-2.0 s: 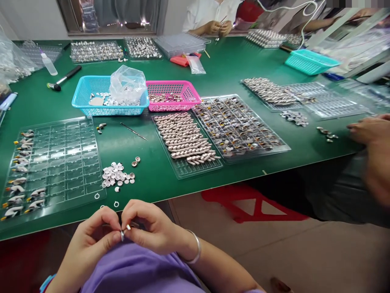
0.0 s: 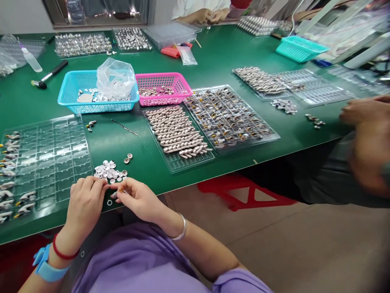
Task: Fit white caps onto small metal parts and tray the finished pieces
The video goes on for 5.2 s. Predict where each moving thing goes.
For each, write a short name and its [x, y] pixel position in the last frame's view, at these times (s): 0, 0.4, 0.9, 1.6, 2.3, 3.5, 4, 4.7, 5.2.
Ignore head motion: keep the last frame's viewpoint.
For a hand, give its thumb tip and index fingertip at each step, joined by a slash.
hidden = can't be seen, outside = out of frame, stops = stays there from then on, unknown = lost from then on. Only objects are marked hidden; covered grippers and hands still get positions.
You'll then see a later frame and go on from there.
small metal earbud part with orange tab: [118, 194] [119, 190] [124, 217] [119, 206] [121, 202] [124, 208] [123, 212] [131, 202] [143, 186]
left hand: [106, 186]/[106, 186] [101, 186]/[101, 182] [111, 208]/[112, 204] [114, 215]/[112, 212] [113, 210]/[108, 206] [115, 215]/[114, 205] [114, 224]/[106, 213] [121, 206]/[118, 199] [124, 168]/[125, 171]
right hand: [114, 196]/[119, 195] [115, 193]/[119, 194] [123, 220]/[124, 221] [121, 210]/[121, 211] [123, 205]/[121, 209] [123, 210]/[126, 212] [119, 217]/[121, 216] [128, 205]/[132, 205] [139, 188]/[142, 188]

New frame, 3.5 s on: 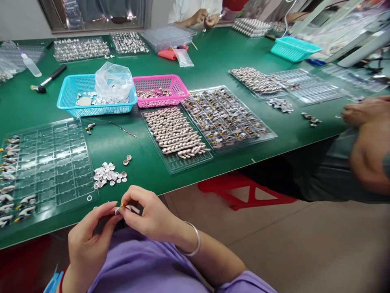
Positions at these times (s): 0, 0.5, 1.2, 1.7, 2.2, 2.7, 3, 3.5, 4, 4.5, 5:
small metal earbud part with orange tab: [124, 209] [123, 214] [130, 204] [142, 187] [136, 193] [132, 200] [131, 202] [132, 203] [131, 206] stops
small white round cap: hidden hidden hidden hidden [123, 197] [124, 203] [124, 205] [125, 207] [125, 210] stops
left hand: [115, 217]/[114, 207] [114, 226]/[106, 215] [121, 208]/[117, 201] [124, 170]/[125, 173] [127, 202]/[125, 192] [125, 206]/[127, 202] [124, 207]/[127, 204] [122, 213]/[128, 211] [126, 213]/[125, 210] [124, 213]/[125, 211] [121, 213]/[123, 209]
right hand: [123, 211]/[126, 214] [118, 219]/[121, 217] [128, 206]/[131, 206] [138, 189]/[141, 189] [134, 196]/[136, 196] [132, 203]/[132, 204] [132, 204]/[133, 207] [128, 213]/[127, 207] [129, 209]/[128, 209] [128, 212]/[132, 212] [131, 211]/[129, 212]

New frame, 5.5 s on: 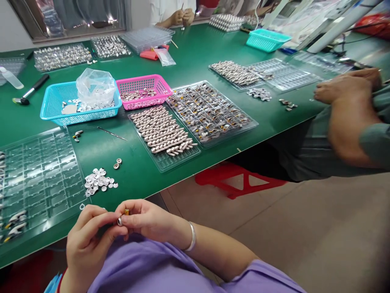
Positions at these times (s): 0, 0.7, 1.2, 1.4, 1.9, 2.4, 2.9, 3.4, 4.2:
small metal earbud part with orange tab: [123, 218] [122, 221] [124, 227] [125, 226] [124, 227] [123, 228] [123, 229] [123, 225] [124, 222]
left hand: [120, 223]/[119, 219] [121, 224]/[117, 220] [118, 229]/[120, 227] [117, 228]/[121, 227] [111, 230]/[121, 229] [111, 235]/[121, 232] [110, 233]/[119, 232] [111, 229]/[120, 219] [114, 225]/[115, 218]
right hand: [123, 221]/[117, 220] [125, 226]/[120, 213] [124, 229]/[117, 219] [124, 229]/[115, 218] [124, 230]/[115, 218] [123, 232]/[115, 221] [124, 232]/[121, 223] [121, 234]/[125, 218] [129, 236]/[122, 218]

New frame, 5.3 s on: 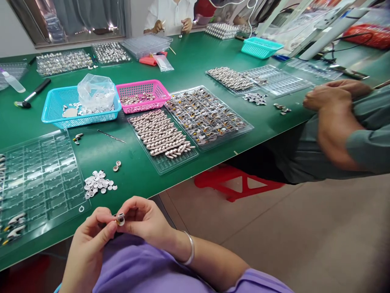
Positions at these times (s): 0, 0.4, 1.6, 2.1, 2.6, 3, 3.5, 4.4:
small metal earbud part with orange tab: [121, 220] [120, 222] [127, 225] [125, 221] [123, 218] [123, 218] [123, 227] [123, 230]
small white round cap: [118, 217] [116, 218] hidden hidden hidden hidden [122, 223] [122, 228]
left hand: [116, 223]/[113, 227] [117, 221]/[113, 226] [121, 229]/[123, 221] [118, 226]/[122, 216] [118, 222]/[120, 218] [119, 224]/[121, 218] [122, 225]/[123, 241] [123, 230]/[121, 252]
right hand: [118, 240]/[123, 217] [116, 242]/[122, 219] [121, 228]/[120, 226] [123, 231]/[123, 222] [126, 219]/[122, 220] [126, 220]/[121, 223] [125, 230]/[125, 228] [125, 235]/[123, 231]

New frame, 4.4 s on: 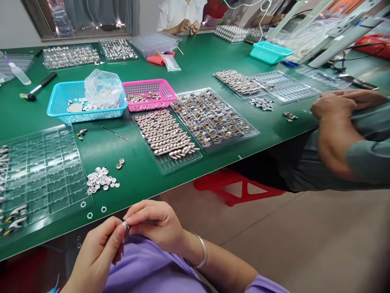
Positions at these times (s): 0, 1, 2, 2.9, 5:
small metal earbud part with orange tab: [126, 227] [127, 229] [128, 236] [133, 243] hidden
small white round cap: [125, 225] [126, 227] [128, 232] [133, 238] hidden
left hand: [125, 226]/[122, 249] [128, 230]/[125, 253] [129, 233]/[128, 257] [135, 238]/[134, 262] [73, 227]/[71, 221]
right hand: [128, 231]/[126, 228] [130, 234]/[127, 235] [134, 230]/[131, 244] [133, 253]/[132, 238] [169, 158]/[165, 159]

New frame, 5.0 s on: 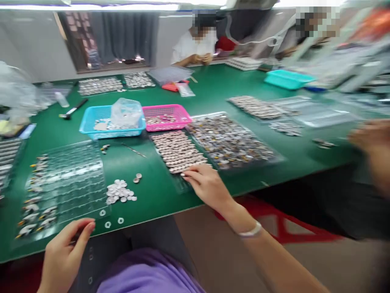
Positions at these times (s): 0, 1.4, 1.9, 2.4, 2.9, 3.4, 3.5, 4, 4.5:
clear plastic tray partly filled with finished pieces: [66, 187] [53, 209] [58, 215] [64, 221] [26, 218] [39, 191] [38, 191] [45, 182] [39, 185]
left hand: [93, 230]/[91, 225] outside unknown

